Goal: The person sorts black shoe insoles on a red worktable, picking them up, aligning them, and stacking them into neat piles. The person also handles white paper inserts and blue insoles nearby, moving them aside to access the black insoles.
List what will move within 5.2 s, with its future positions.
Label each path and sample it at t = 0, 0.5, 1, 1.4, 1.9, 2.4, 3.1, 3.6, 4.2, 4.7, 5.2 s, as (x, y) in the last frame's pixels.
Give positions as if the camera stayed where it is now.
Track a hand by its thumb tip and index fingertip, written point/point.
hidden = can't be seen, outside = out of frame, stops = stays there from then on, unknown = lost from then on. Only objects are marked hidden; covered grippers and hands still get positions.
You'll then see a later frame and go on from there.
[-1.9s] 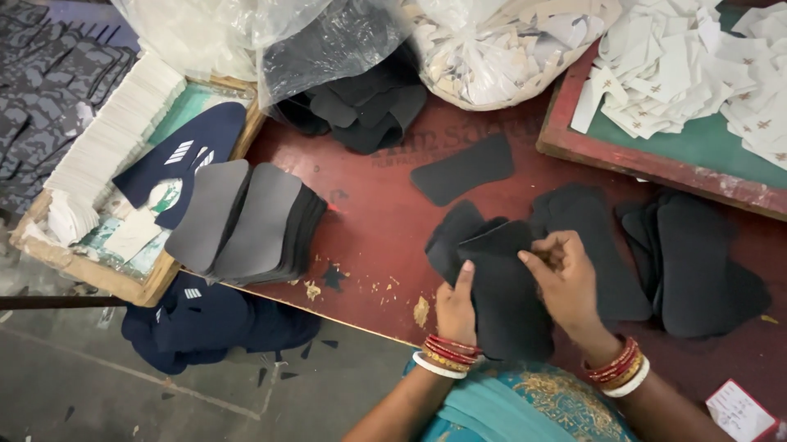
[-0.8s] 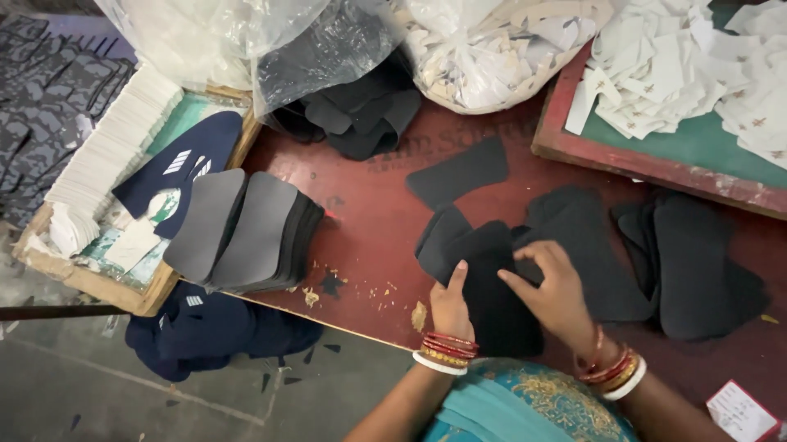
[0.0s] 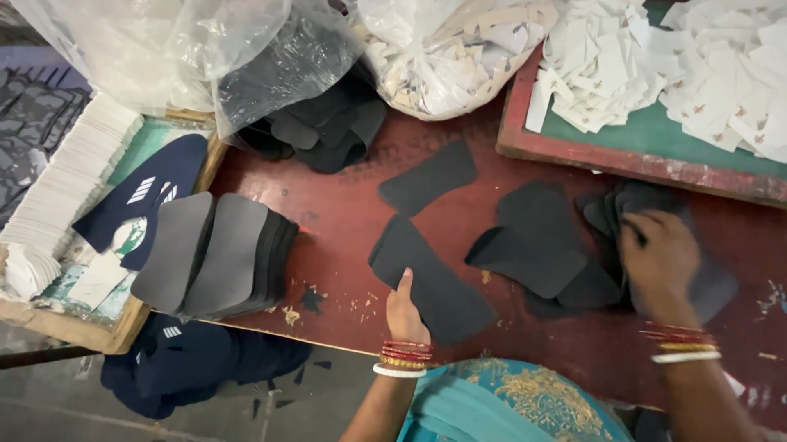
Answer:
black insole: (529, 260) (517, 260) (542, 251) (531, 249) (540, 251) (540, 251) (540, 251) (540, 251) hidden hidden hidden
black insole: (433, 282) (438, 286) (441, 285) (461, 279) (463, 275) (460, 285) (473, 279) (681, 235) (668, 255) stops
black insole: hidden hidden hidden (413, 247) (420, 255) (412, 261) (421, 259) (461, 279) (523, 254) (546, 247) (546, 247)
black insole: (428, 178) (428, 178) (428, 178) (428, 178) (428, 178) (428, 178) (428, 178) (428, 178) (428, 178) (434, 188) (437, 255)
left hand: (406, 272)/(416, 270) (409, 285)/(420, 279) (411, 290)/(420, 272) (433, 283)/(442, 267) (446, 284)/(455, 272) (424, 283)/(432, 294) (453, 278)/(457, 274) (443, 280)/(450, 269) (463, 258)/(456, 238) (427, 200)/(404, 169) (423, 234)/(426, 221)
right hand: (624, 230)/(624, 224) (504, 250)/(502, 234) (564, 227)/(560, 210) (528, 244)/(533, 215) (465, 271)/(477, 240) (496, 301)/(478, 276) (507, 255)/(512, 235) (685, 231)/(695, 225) (548, 253)/(546, 230) (517, 266)/(525, 231) (454, 257)/(453, 237)

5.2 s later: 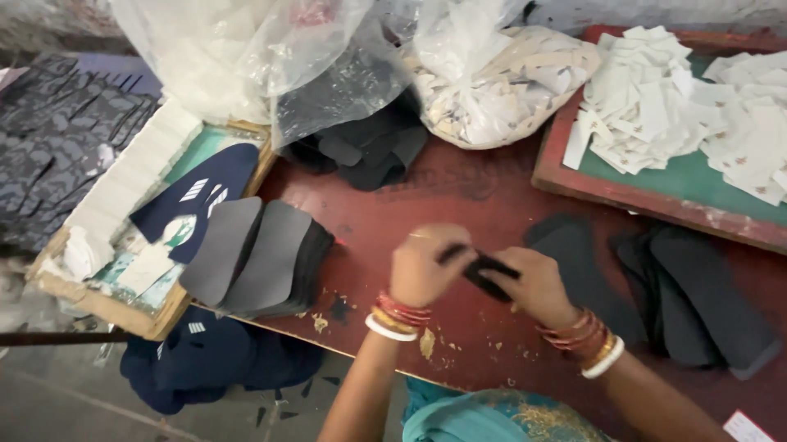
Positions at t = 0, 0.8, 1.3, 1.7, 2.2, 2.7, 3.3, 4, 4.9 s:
black insole: (480, 270) (520, 291) (475, 298) (552, 298) (562, 251) (562, 251) (562, 251) (562, 251) hidden
black insole: hidden hidden hidden hidden hidden hidden (462, 236) (451, 268) (478, 276)
black insole: hidden hidden hidden hidden hidden hidden (433, 220) (425, 241) (425, 241)
left hand: (461, 252)/(465, 240) (507, 272)/(528, 249) (451, 273)/(446, 270) (491, 275)/(489, 271) (416, 196)/(388, 156) (401, 181)/(406, 169) (421, 305)/(416, 285) (425, 285)/(461, 291) (466, 291)/(482, 283)
right hand: (487, 278)/(487, 259) (516, 298)/(535, 275) (572, 277)/(589, 263) (574, 309)/(581, 291) unknown

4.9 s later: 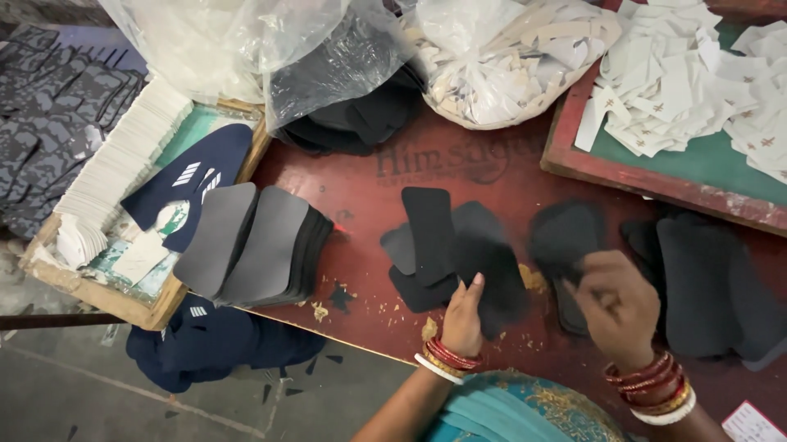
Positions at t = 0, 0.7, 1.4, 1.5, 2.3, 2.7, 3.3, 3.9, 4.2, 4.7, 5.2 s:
black insole: (489, 268) (559, 265) (588, 261) (588, 261) (588, 261) (588, 261) (588, 261) (588, 261) (588, 261) (588, 261) hidden
black insole: hidden (487, 263) (516, 293) (513, 288) (678, 273) (691, 276) (719, 281) hidden hidden hidden hidden
black insole: (429, 233) (429, 233) (429, 233) (429, 233) (429, 233) (429, 233) (475, 255) (710, 281) stops
black insole: (400, 246) (400, 246) (400, 246) (400, 246) (400, 246) (400, 246) (400, 246) (400, 246) (460, 241) (461, 245) (562, 261)
left hand: (476, 279)/(492, 269) (488, 281)/(497, 267) (481, 271)/(500, 268) (481, 271)/(499, 264) (430, 245)/(425, 238) (436, 247)/(411, 241) (458, 257)/(464, 247) (398, 232)/(388, 220) (417, 236)/(402, 222) (414, 243)/(412, 238) (400, 242)/(392, 227)
right hand: (565, 279)/(577, 279) (571, 291)/(569, 276) (565, 282)/(562, 263) (570, 278)/(567, 263) (683, 277)/(708, 265) (687, 273)/(703, 268) (594, 261)/(586, 247) (727, 283)/(749, 258) (677, 259)/(696, 250) (543, 276)/(540, 260) (576, 269)/(572, 255)

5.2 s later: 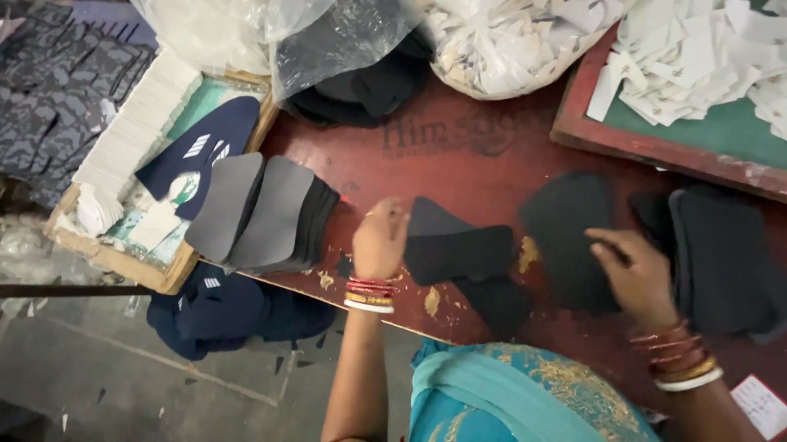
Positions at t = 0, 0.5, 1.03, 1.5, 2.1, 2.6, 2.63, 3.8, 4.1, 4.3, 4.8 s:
black insole: (573, 239) (599, 244) stops
black insole: (460, 254) (464, 250) (498, 252) (525, 257) (733, 262) (727, 262) (727, 262) (727, 262) (727, 262) (727, 262) hidden
black insole: (433, 219) (433, 219) (433, 219) (433, 219) (433, 219) (468, 248) (467, 245) (458, 246) (468, 257) (482, 251) (735, 264)
left hand: (409, 221)/(401, 207) (457, 269)/(455, 245) (471, 256)/(469, 260) (491, 248)/(497, 240) (411, 224)/(409, 214) (460, 256)/(478, 225) (459, 256)/(478, 228) (426, 237)/(401, 213) (442, 234)/(427, 230) (474, 249)/(468, 236) (451, 264)/(437, 233)
right hand: (589, 253)/(586, 238) (589, 243)/(589, 228) (572, 268)/(567, 256) (549, 277)/(541, 255) (774, 269)/outside (636, 233)/(646, 216) (625, 232)/(633, 216) (609, 248)/(629, 211) (516, 282)/(523, 243) (503, 288)/(504, 248) (777, 258)/outside

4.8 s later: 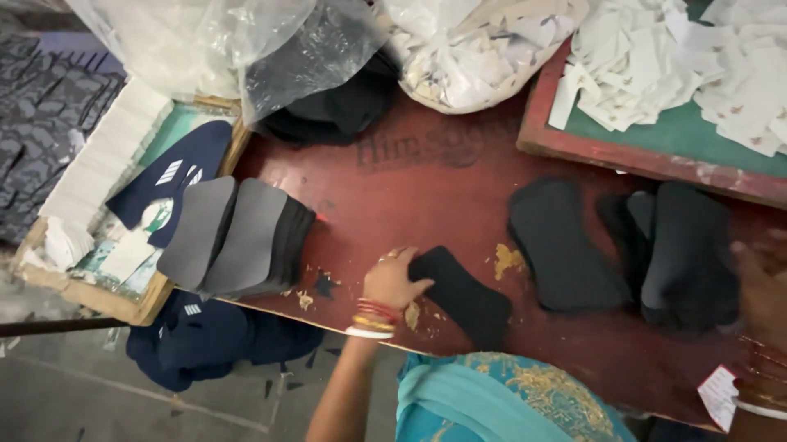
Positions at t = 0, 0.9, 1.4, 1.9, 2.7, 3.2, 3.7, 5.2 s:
black insole: (462, 295) (552, 248) (548, 227) stops
black insole: hidden hidden hidden hidden (424, 240) (407, 232) (411, 252) (671, 239)
left hand: (427, 273)/(412, 243) (432, 238)/(433, 235) (346, 133)/(348, 137) (353, 100)/(353, 120) (375, 283)/(359, 279) (394, 285)/(427, 256) (430, 265)/(424, 241) (443, 238)/(487, 235)
right hand: (728, 248)/(768, 230) (578, 260)/(589, 240) (660, 271)/(667, 272) (653, 256)/(656, 247) (456, 206)/(470, 172) (472, 268)/(459, 240) (527, 287)/(490, 287) (487, 263)/(496, 250)

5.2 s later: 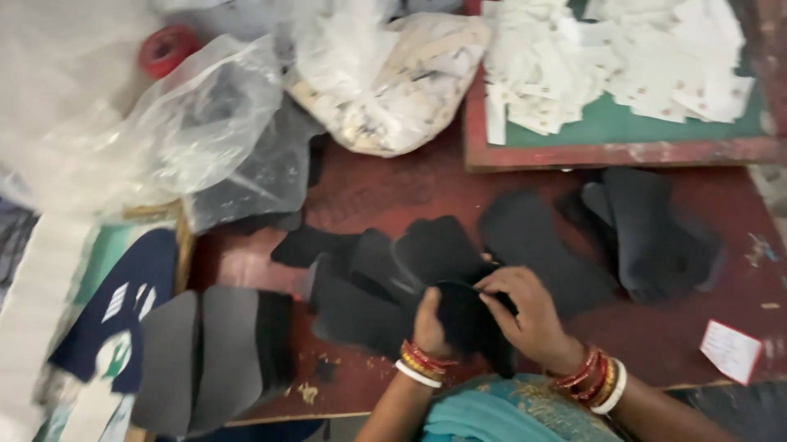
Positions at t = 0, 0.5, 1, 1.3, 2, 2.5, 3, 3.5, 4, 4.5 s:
black insole: (470, 317) (663, 225) (659, 236) (659, 236) (659, 236) hidden hidden hidden hidden hidden
black insole: hidden (468, 275) (473, 270) (560, 237) (568, 250) (568, 250) (555, 242) (567, 255) stops
black insole: hidden hidden hidden (447, 280) (482, 284) (662, 225) (658, 231) (658, 231) hidden hidden
black insole: hidden hidden hidden hidden hidden (486, 272) (469, 278) (480, 286) (658, 237) (634, 236)
black insole: (379, 264) (379, 264) (379, 264) (379, 264) (379, 264) (379, 264) (379, 264) (379, 264) (379, 264) (342, 265)
left hand: (435, 285)/(476, 269) (448, 297)/(457, 289) (463, 284)/(474, 277) (446, 294)/(459, 290) (468, 285)/(485, 277) (486, 287)/(482, 271) (478, 281)/(483, 282) (471, 283)/(469, 264) (384, 270)/(384, 254) (335, 296)/(338, 290)
right hand: (486, 299)/(492, 283) (658, 209)/(691, 177) (510, 285)/(522, 264) (565, 264)/(558, 248) (510, 294)/(513, 273) (623, 237)/(640, 211) (588, 252)/(593, 236) (539, 275)/(530, 262) (700, 228)/(683, 213) (404, 314)/(403, 276)

